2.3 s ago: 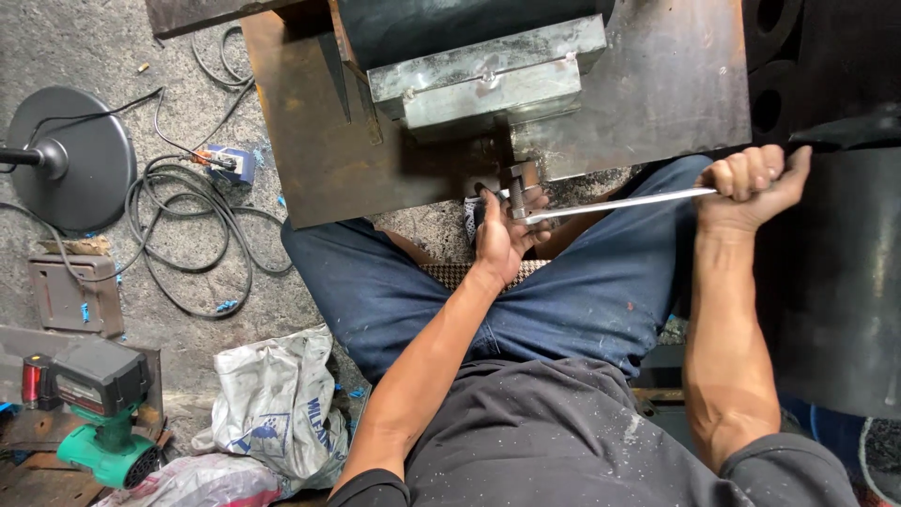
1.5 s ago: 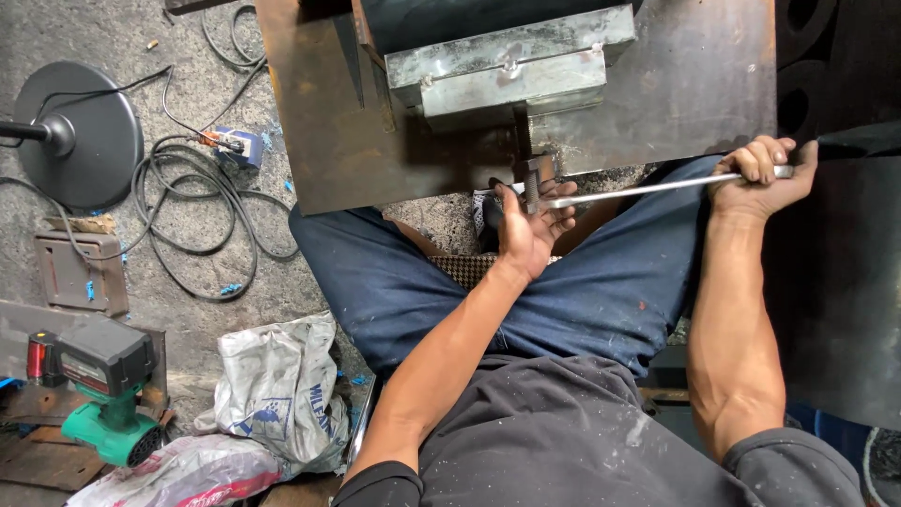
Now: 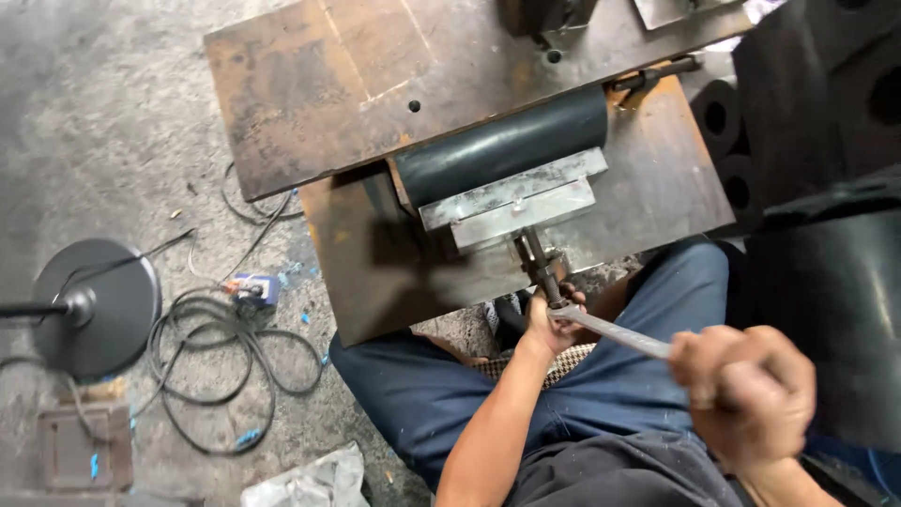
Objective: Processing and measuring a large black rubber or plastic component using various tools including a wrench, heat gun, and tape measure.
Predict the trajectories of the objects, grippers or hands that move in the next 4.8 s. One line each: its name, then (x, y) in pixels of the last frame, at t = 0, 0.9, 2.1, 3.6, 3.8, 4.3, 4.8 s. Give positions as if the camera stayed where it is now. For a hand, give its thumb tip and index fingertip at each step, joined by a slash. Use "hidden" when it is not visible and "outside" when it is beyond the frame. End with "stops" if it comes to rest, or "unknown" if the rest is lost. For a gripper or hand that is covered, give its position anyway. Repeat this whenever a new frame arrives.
silver combination wrench: (641, 342) (561, 298) (681, 289) (694, 296) (685, 287) (666, 307) (485, 339)
steel clamping bolt: (543, 270) (533, 243) (540, 245) (532, 255) stops
left hand: (547, 282)/(567, 292) (501, 287)/(551, 291) (528, 284)/(560, 286) (508, 290)/(546, 294) (517, 291)/(552, 292) (529, 290)/(557, 287) (518, 300)/(555, 295)
right hand: (741, 371)/(736, 398) (565, 327)/(570, 296) (842, 260)/(807, 292) (875, 255)/(844, 278) (863, 247)/(825, 273) (826, 280)/(782, 310) (386, 409)/(374, 396)

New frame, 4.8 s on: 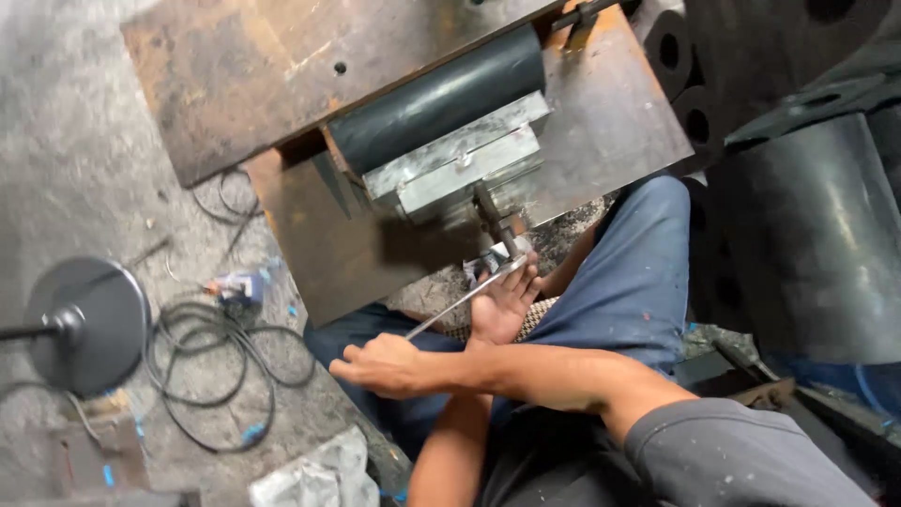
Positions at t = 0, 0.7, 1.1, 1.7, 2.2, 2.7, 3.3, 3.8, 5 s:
silver combination wrench: (450, 308) (663, 215) (655, 227) (645, 236) (504, 322) (461, 358) (587, 302) (606, 275) (636, 234)
left hand: (487, 266)/(523, 256) (479, 264)/(508, 256) (481, 264)/(516, 256) (492, 264)/(517, 259) (496, 261)/(528, 251) (477, 278)/(505, 274) (500, 265)/(501, 247) (532, 220)/(536, 241) (496, 245)/(525, 238)
right hand: (358, 387)/(343, 375) (847, 173)/(827, 202) (824, 156)/(793, 183) (817, 166)/(779, 196) (472, 408)/(481, 372) (387, 485)/(376, 466) (624, 360)/(624, 345) (627, 320)/(622, 328) (666, 235)/(669, 224)

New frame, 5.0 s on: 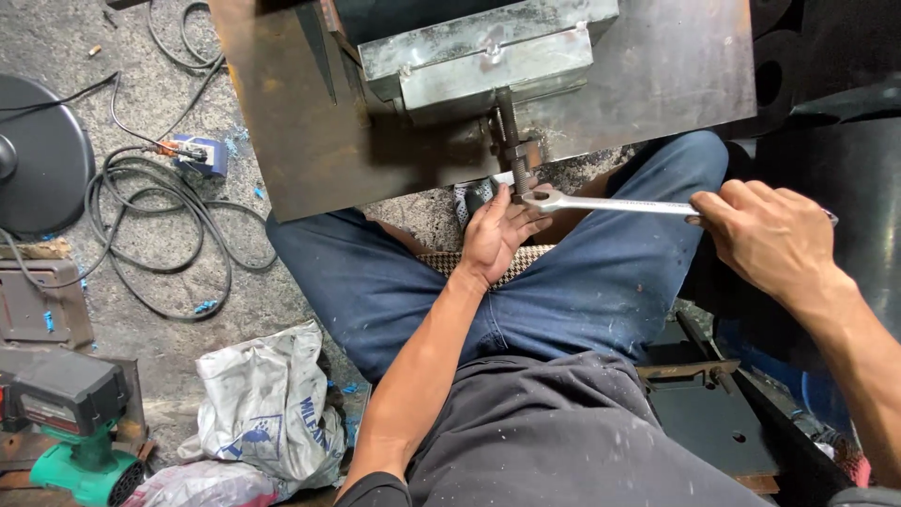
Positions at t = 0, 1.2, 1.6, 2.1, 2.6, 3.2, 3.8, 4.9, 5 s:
silver combination wrench: (662, 208) (644, 196) (623, 242) (475, 261) (548, 285) (499, 305) (720, 195) (631, 235) (643, 232)
steel clamping bolt: (514, 144) (503, 163) (489, 163) (532, 166) (548, 189) (534, 181) (513, 172) (521, 183) (522, 179)
left hand: (500, 184)/(534, 183) (508, 184)/(539, 200) (494, 193)/(525, 201) (499, 201)/(530, 200) (502, 204)/(540, 212) (511, 202)/(540, 210) (541, 198)/(534, 226) (510, 213)/(534, 219) (511, 210)/(536, 217)
right hand: (696, 218)/(704, 206) (776, 131)/(749, 149) (711, 227)/(687, 226) (396, 317)/(405, 301) (474, 337)/(461, 326) (476, 332)/(474, 325) (832, 201)/(771, 207) (634, 286)/(622, 272) (627, 306)/(621, 291)

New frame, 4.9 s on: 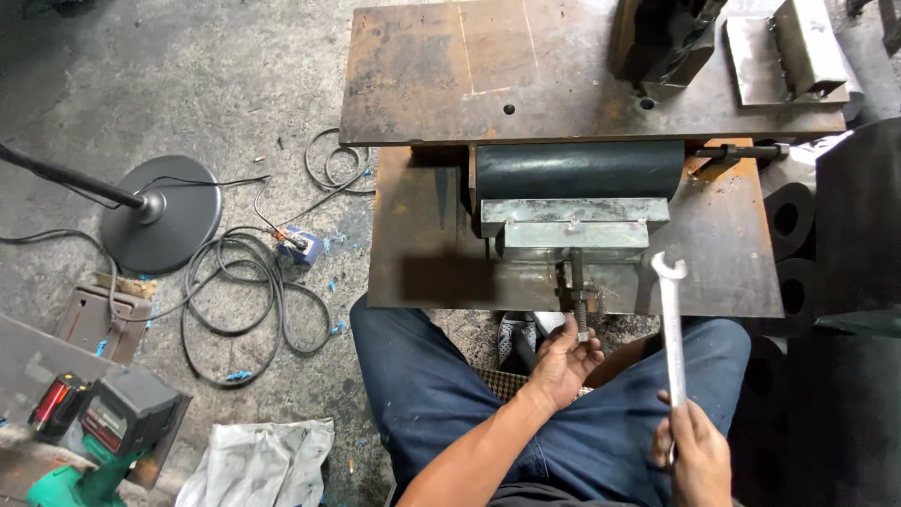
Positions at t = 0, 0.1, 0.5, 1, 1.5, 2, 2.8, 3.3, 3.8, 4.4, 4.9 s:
silver combination wrench: (674, 359) (688, 354) (465, 177) (349, 150) stops
welded steel tube block: (573, 228) (573, 228) (573, 228) (573, 228) (573, 228) (567, 209) (564, 213) (545, 206) (423, 58) (410, 78) (380, 63)
steel clamping bolt: (579, 296) (579, 293) (577, 290) (600, 295) (569, 282) (577, 302) (572, 297) (563, 294) (567, 294) (564, 289) (579, 291)
left hand: (565, 318)/(585, 328) (566, 317)/(587, 327) (574, 327)/(590, 334) (593, 339)/(608, 333) (542, 297)/(531, 287) (546, 244)/(560, 185) (543, 245)/(566, 188) (540, 234)/(555, 172) (452, 49)/(401, 46) (419, 27)/outside (513, 329)/(499, 311)
right hand: (675, 409)/(662, 396) (669, 424)/(662, 410) (475, 255)/(472, 254) (388, 212)/(389, 199) (617, 317)/(587, 320) (592, 317)/(557, 324) (570, 324)/(550, 330) (570, 318)/(548, 327) (582, 321)/(553, 326) (565, 331)/(557, 332) (595, 312)/(593, 305)

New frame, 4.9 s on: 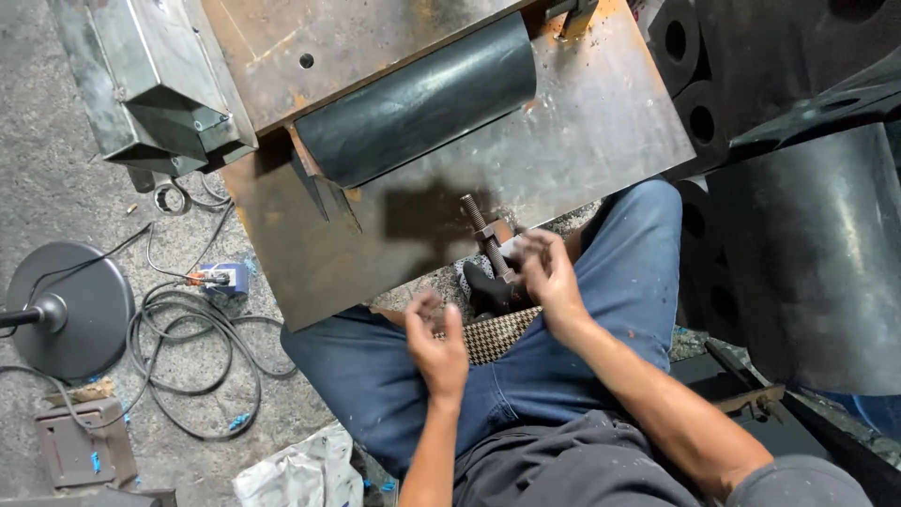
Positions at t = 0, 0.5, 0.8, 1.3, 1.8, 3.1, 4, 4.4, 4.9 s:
black D-shaped rubber block: (417, 101) (419, 104) (446, 111) (510, 107) (583, 90) (658, 98) (554, 181) (552, 173) (541, 179)
left hand: (448, 304)/(427, 291) (453, 309)/(438, 293) (397, 252)/(377, 235) (438, 153)/(414, 143) (502, 153)/(480, 131) (805, 147)/(750, 119) (530, 259)/(485, 234) (533, 261)/(483, 243) (527, 263)/(483, 246)
right hand: (524, 250)/(523, 240) (495, 63)/(515, 46) (518, 118)/(542, 105) (595, 129)/(611, 115) (668, 121)/(671, 115) (715, 155)/(666, 153) (630, 153)/(644, 128) (476, 231)/(451, 182) (477, 197)/(463, 170)

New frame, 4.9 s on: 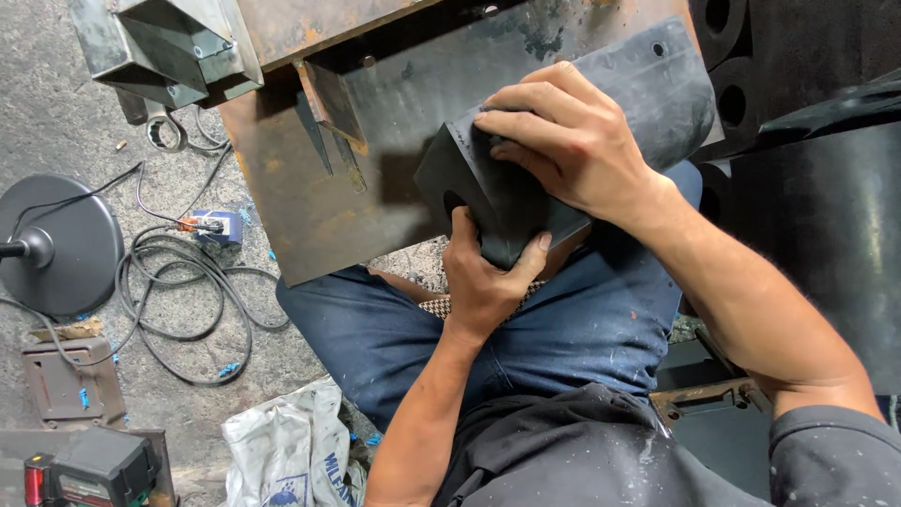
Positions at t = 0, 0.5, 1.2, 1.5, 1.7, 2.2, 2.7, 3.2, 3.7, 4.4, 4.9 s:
left hand: (544, 235)/(497, 213) (543, 237)/(497, 213) (545, 237)/(497, 212) (549, 239)/(494, 214) (550, 239)/(497, 214) (543, 240)/(496, 214) (542, 235)/(490, 205) (542, 231)/(494, 209) (539, 239)/(481, 202) (546, 262)/(498, 228) (545, 267)/(495, 227)
right hand: (497, 155)/(485, 122) (503, 145)/(498, 123) (520, 139)/(516, 117) (579, 109)/(581, 93) (595, 101)/(596, 86) (510, 205)/(507, 122) (642, 135)/(669, 59) (666, 95)/(690, 23) (535, 153)/(531, 88) (580, 120)/(576, 120) (559, 167)/(543, 156)

